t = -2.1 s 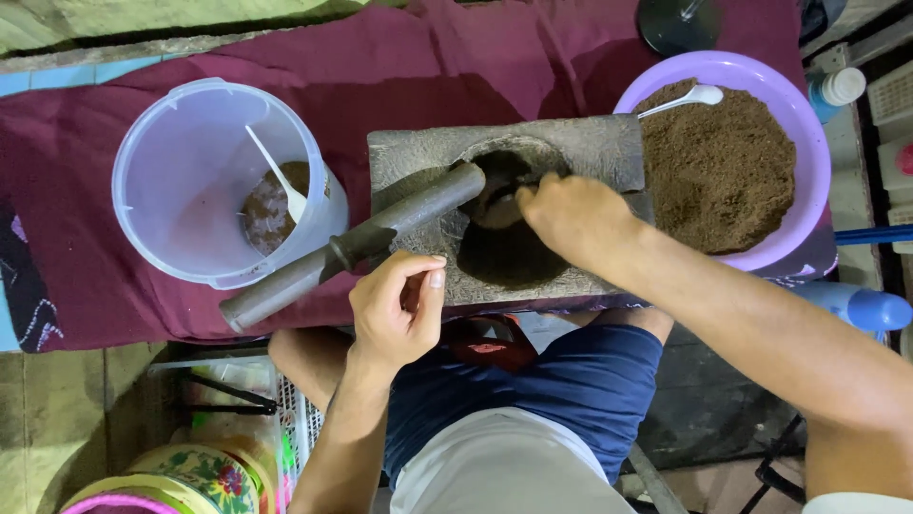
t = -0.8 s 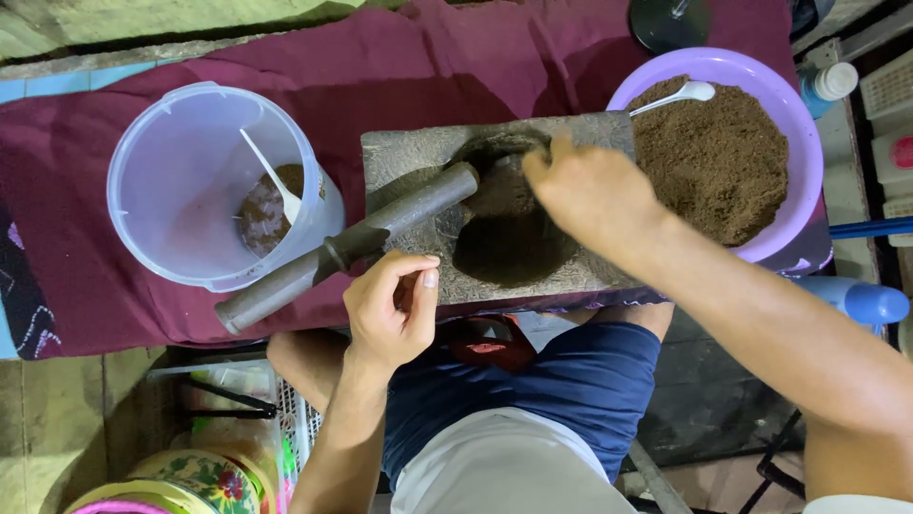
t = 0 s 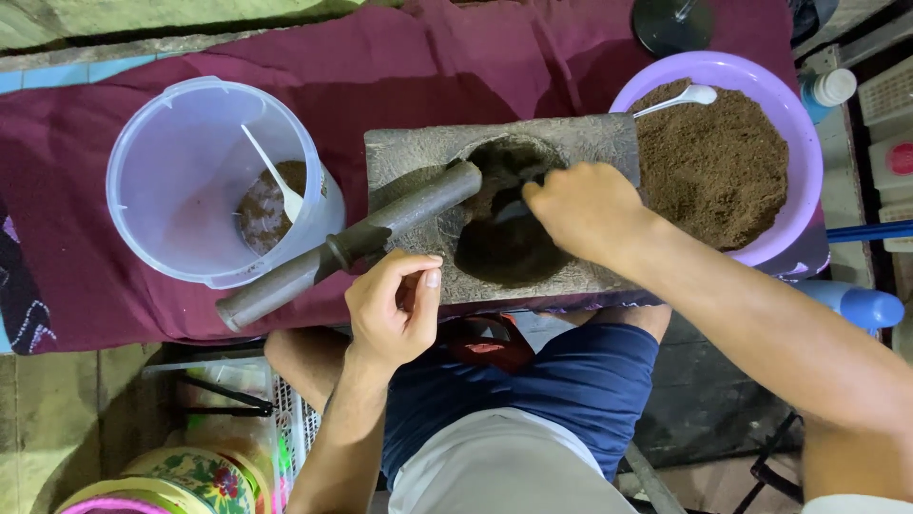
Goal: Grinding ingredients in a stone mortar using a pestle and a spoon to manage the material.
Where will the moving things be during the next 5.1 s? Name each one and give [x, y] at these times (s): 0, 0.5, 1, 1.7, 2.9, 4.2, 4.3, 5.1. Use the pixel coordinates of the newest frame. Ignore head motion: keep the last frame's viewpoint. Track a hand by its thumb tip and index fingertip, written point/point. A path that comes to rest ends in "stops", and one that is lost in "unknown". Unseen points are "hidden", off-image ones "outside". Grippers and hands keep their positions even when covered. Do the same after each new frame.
metal spoon: [519, 197] [512, 201] [512, 195] [518, 155] [525, 199] [527, 194] [533, 210] [527, 165]
right hand: [560, 208]/[546, 198] [549, 206]/[538, 204] [550, 198]/[537, 185] [558, 174]/[550, 175] [565, 204]/[554, 189] [555, 190]/[556, 195] [564, 203]/[559, 205] [564, 172]/[560, 174]

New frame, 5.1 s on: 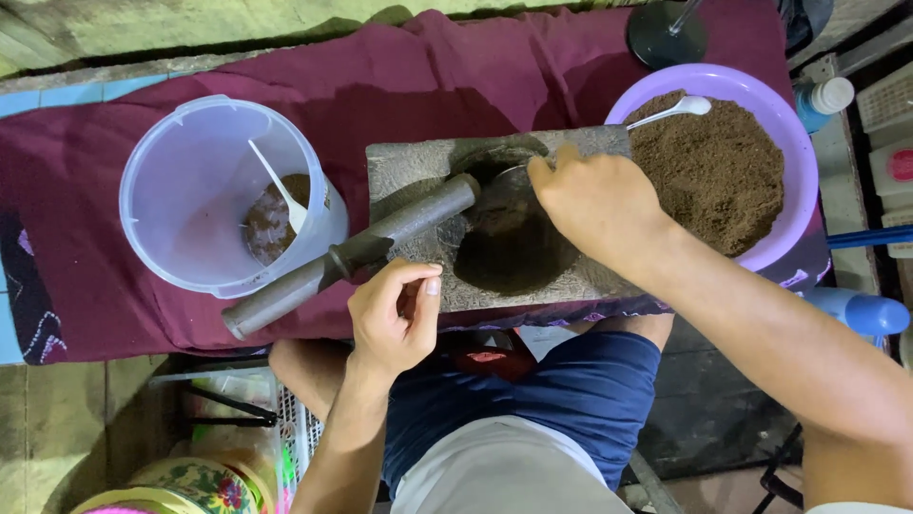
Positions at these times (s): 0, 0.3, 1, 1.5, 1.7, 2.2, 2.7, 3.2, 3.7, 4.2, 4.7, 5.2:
metal spoon: [522, 174] [523, 183] [501, 209] [510, 172] [506, 196] [515, 215] [516, 198] [531, 201] [523, 223] [519, 211] [521, 225] [506, 184]
right hand: [559, 180]/[554, 183] [558, 191]/[554, 196] [531, 200]/[520, 201] [546, 175]/[537, 174] [540, 211]/[528, 208] [551, 204]/[535, 200] [552, 198]/[543, 196] [574, 208]/[565, 203] [563, 214]/[554, 218] [558, 206]/[550, 207] [562, 228]/[547, 213] [543, 192]/[533, 190]

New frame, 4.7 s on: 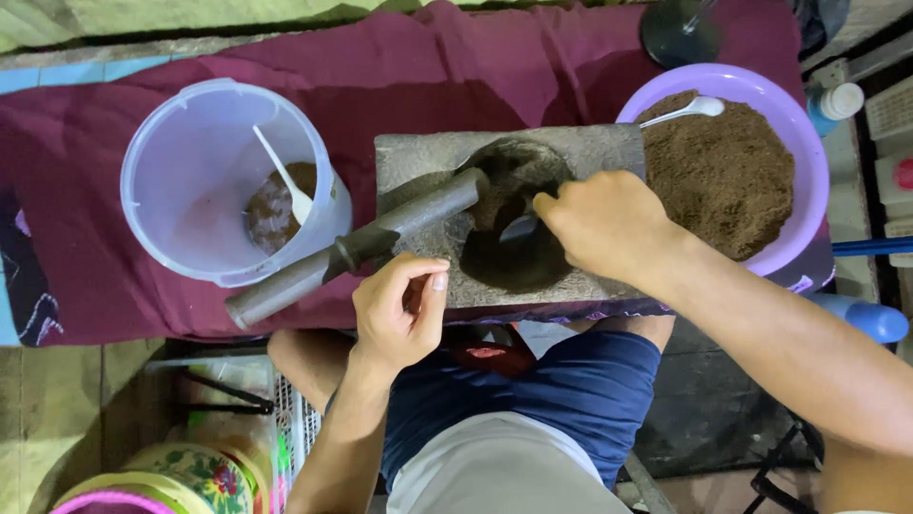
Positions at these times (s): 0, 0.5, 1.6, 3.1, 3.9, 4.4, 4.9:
grey stone pestle: [361, 247] [361, 247] [361, 247] [361, 247] [361, 247] [371, 253] [451, 265]
metal spoon: [529, 223] [516, 181] [522, 193] [526, 230] [511, 213] [557, 197] [650, 51]
left hand: [438, 269]/[449, 266] [436, 267]/[448, 267] [437, 268]/[450, 266] [440, 266]/[450, 265] [342, 321]/[327, 315] [238, 248]/[278, 267] [411, 226]/[423, 259]
right hand: [571, 228]/[555, 211] [553, 190]/[543, 188] [554, 209]/[552, 210] [564, 239]/[551, 218] [548, 220]/[537, 211] [604, 218]/[592, 207] [672, 100]/[646, 107]

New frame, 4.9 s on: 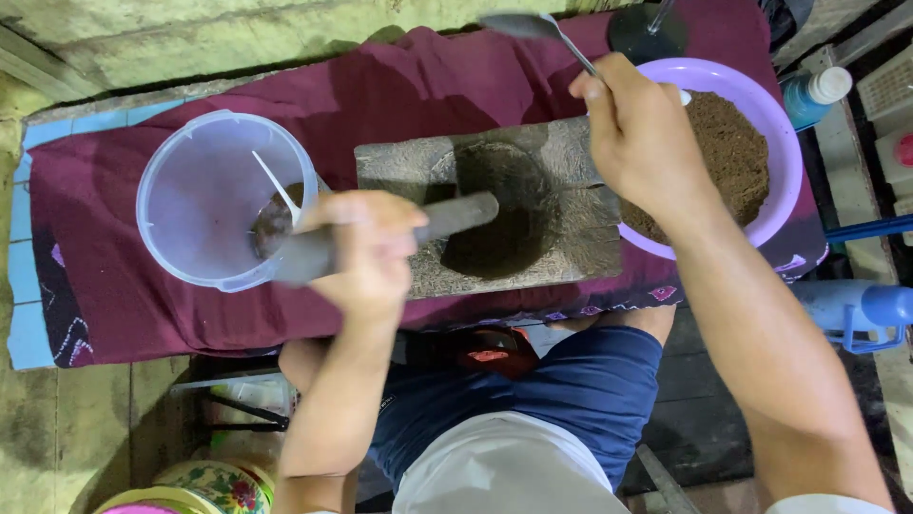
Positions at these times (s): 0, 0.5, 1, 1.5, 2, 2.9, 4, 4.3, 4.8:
grey stone pestle: [392, 234] [432, 242] [451, 233] [450, 228] [446, 229] [455, 232] [453, 265] [446, 255] [448, 249]
metal spoon: [568, 41] [521, 42] [511, 48] [509, 52] [508, 50] [509, 56] [506, 69] stops
left hand: [352, 200]/[368, 230] [416, 223]/[433, 268] [455, 214]/[451, 260] [448, 219]/[454, 263] [438, 238]/[435, 288] [476, 218]/[438, 258] [472, 260]/[431, 298] [456, 241]/[428, 291] [459, 235]/[429, 277]
right hand: [591, 82]/[576, 92] [528, 83]/[526, 94] [524, 88]/[525, 97] [523, 86]/[525, 101] [523, 84]/[523, 100] [523, 87]/[523, 103] [523, 106]/[526, 117] stops

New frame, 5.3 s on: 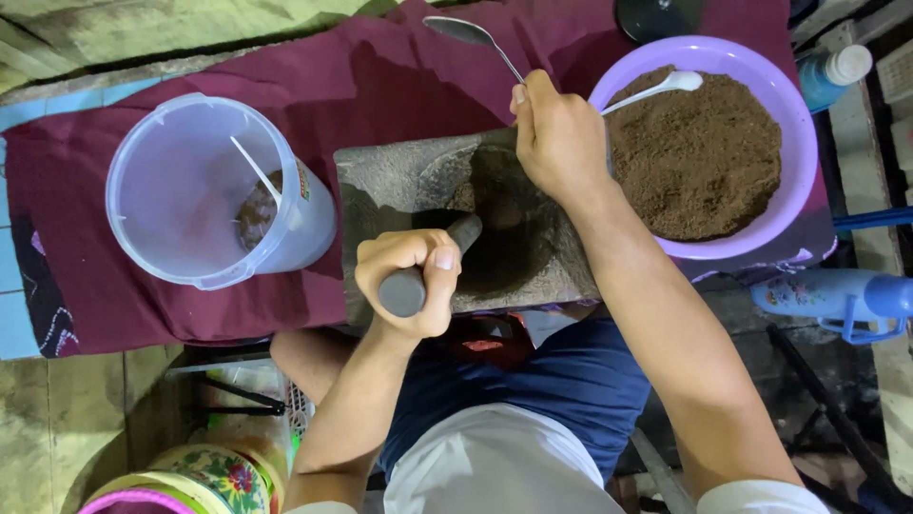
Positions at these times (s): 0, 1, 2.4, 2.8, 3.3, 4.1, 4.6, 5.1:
grey stone pestle: [435, 258] [415, 243] [436, 250] [443, 255] [418, 262] [439, 263] [431, 260] [405, 268]
left hand: [450, 247]/[411, 287] [410, 244]/[406, 294] [441, 239]/[429, 283] [452, 255]/[449, 289] [395, 276]/[405, 314] [457, 260]/[427, 296] [454, 248]/[418, 289] [427, 262]/[374, 308]

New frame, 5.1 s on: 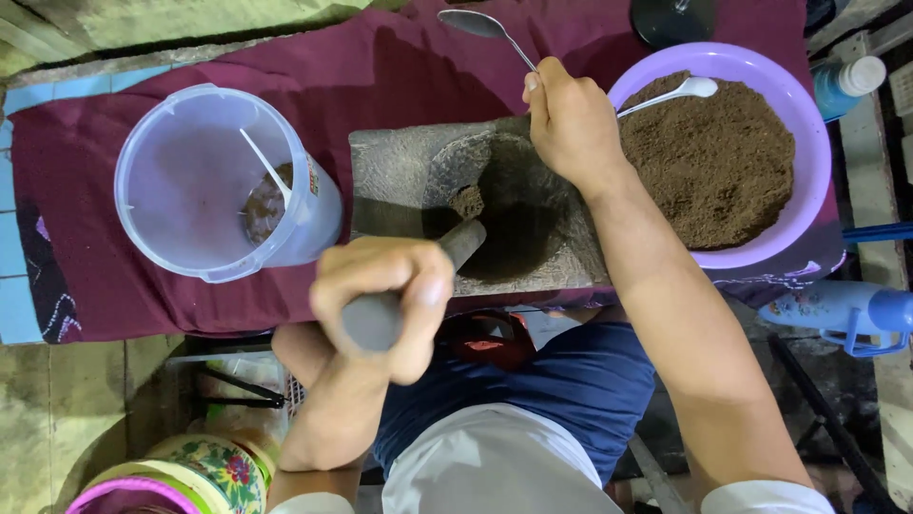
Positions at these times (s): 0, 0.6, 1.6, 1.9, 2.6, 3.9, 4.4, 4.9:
grey stone pestle: [427, 273] [436, 263] [427, 284] [455, 246] [446, 252] [448, 261] [450, 244] [442, 242]
left hand: [449, 268]/[392, 312] [471, 247]/[422, 298] [432, 281]/[408, 323] [475, 234]/[431, 275] [451, 243]/[434, 285] [455, 255]/[442, 293] [459, 224]/[446, 267] [457, 234]/[432, 277]

